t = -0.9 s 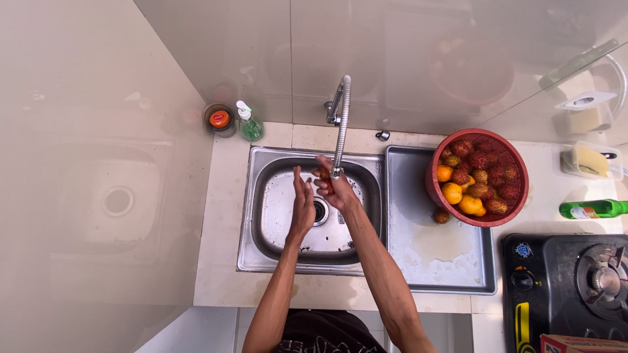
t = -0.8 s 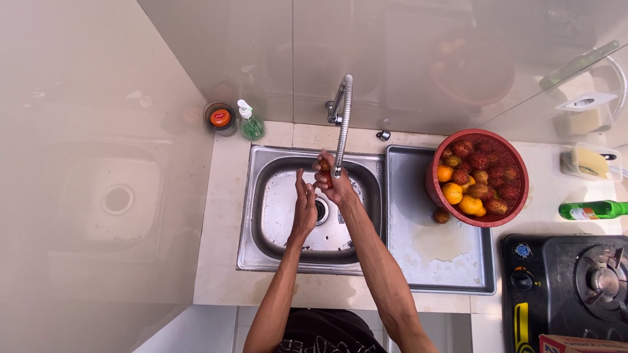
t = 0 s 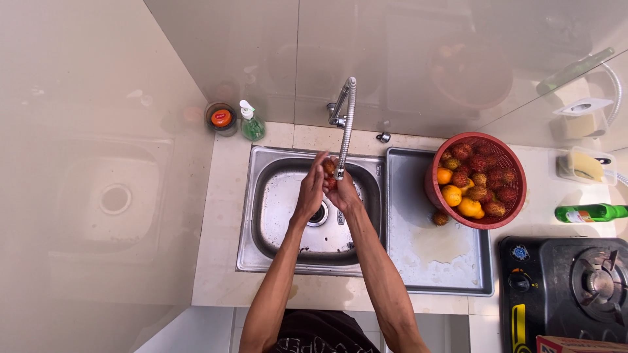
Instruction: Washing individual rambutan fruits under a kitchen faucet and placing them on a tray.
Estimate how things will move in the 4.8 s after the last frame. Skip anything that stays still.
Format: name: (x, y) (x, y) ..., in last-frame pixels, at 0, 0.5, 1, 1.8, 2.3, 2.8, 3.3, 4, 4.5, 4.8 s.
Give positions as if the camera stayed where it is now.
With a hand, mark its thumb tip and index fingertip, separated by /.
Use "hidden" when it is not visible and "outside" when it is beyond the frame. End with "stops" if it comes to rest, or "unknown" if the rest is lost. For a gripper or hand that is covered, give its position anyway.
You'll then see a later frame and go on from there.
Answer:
red rambutans: (330, 173) (331, 175) (334, 195) (456, 152) hidden hidden hidden hidden hidden hidden
orange-brown rambutan: (441, 218) (441, 218) (441, 218) (441, 218) (441, 218) (440, 220) (338, 171) (325, 173) stops
left hand: (319, 164)/(326, 150) (324, 166)/(329, 152) (335, 183)/(334, 167) (342, 207)/(331, 198) (341, 216)/(328, 207) (340, 218)/(329, 209) (320, 184)/(320, 177) (308, 163)/(324, 169) stops
right hand: (334, 154)/(320, 166) (338, 161)/(327, 171) (331, 176)/(327, 178) (440, 151)/(457, 151) (475, 231)/(480, 229) (430, 215)/(440, 218) (339, 164)/(329, 161) (320, 157)/(322, 160) (315, 164)/(324, 163) (328, 156)/(319, 162)

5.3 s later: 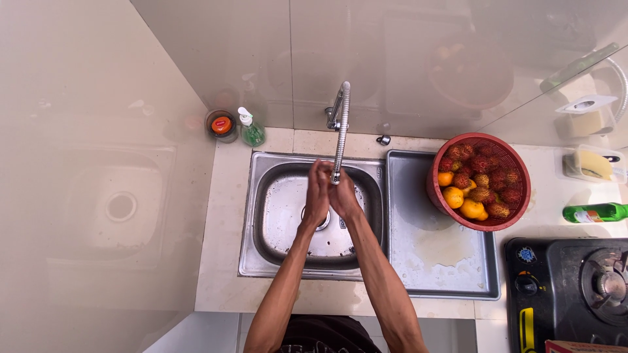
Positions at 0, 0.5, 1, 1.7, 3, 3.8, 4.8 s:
orange-brown rambutan: (326, 175) (322, 173) (329, 176) (323, 173) (326, 178) (327, 170) (332, 198)
left hand: (313, 169)/(327, 177) (311, 161)/(326, 168) (311, 169)/(325, 176) (312, 161)/(327, 168) (327, 169)/(327, 177) (321, 175)/(327, 184) (330, 192)/(328, 191)
right hand: (333, 168)/(323, 162) (324, 178)/(317, 185) (326, 173)/(322, 165) (341, 179)/(334, 170) (322, 156)/(319, 171) (334, 159)/(327, 164) (330, 196)/(334, 186)

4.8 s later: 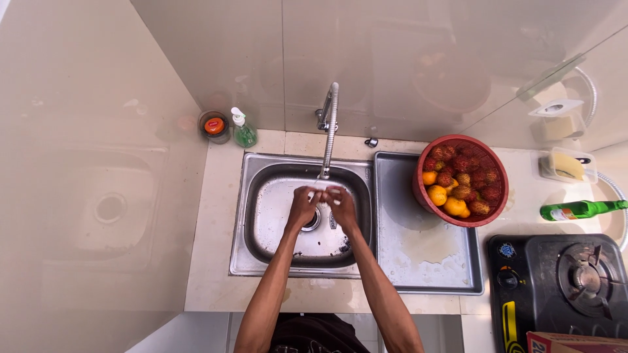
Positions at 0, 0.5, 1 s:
orange-brown rambutan: (323, 196) (373, 199) (475, 205)
left hand: (321, 191)/(320, 190) (328, 214)/(318, 209) (339, 205)/(332, 201)
right hand: (321, 194)/(325, 186) (367, 203)/(378, 193) (467, 209)/(482, 202)

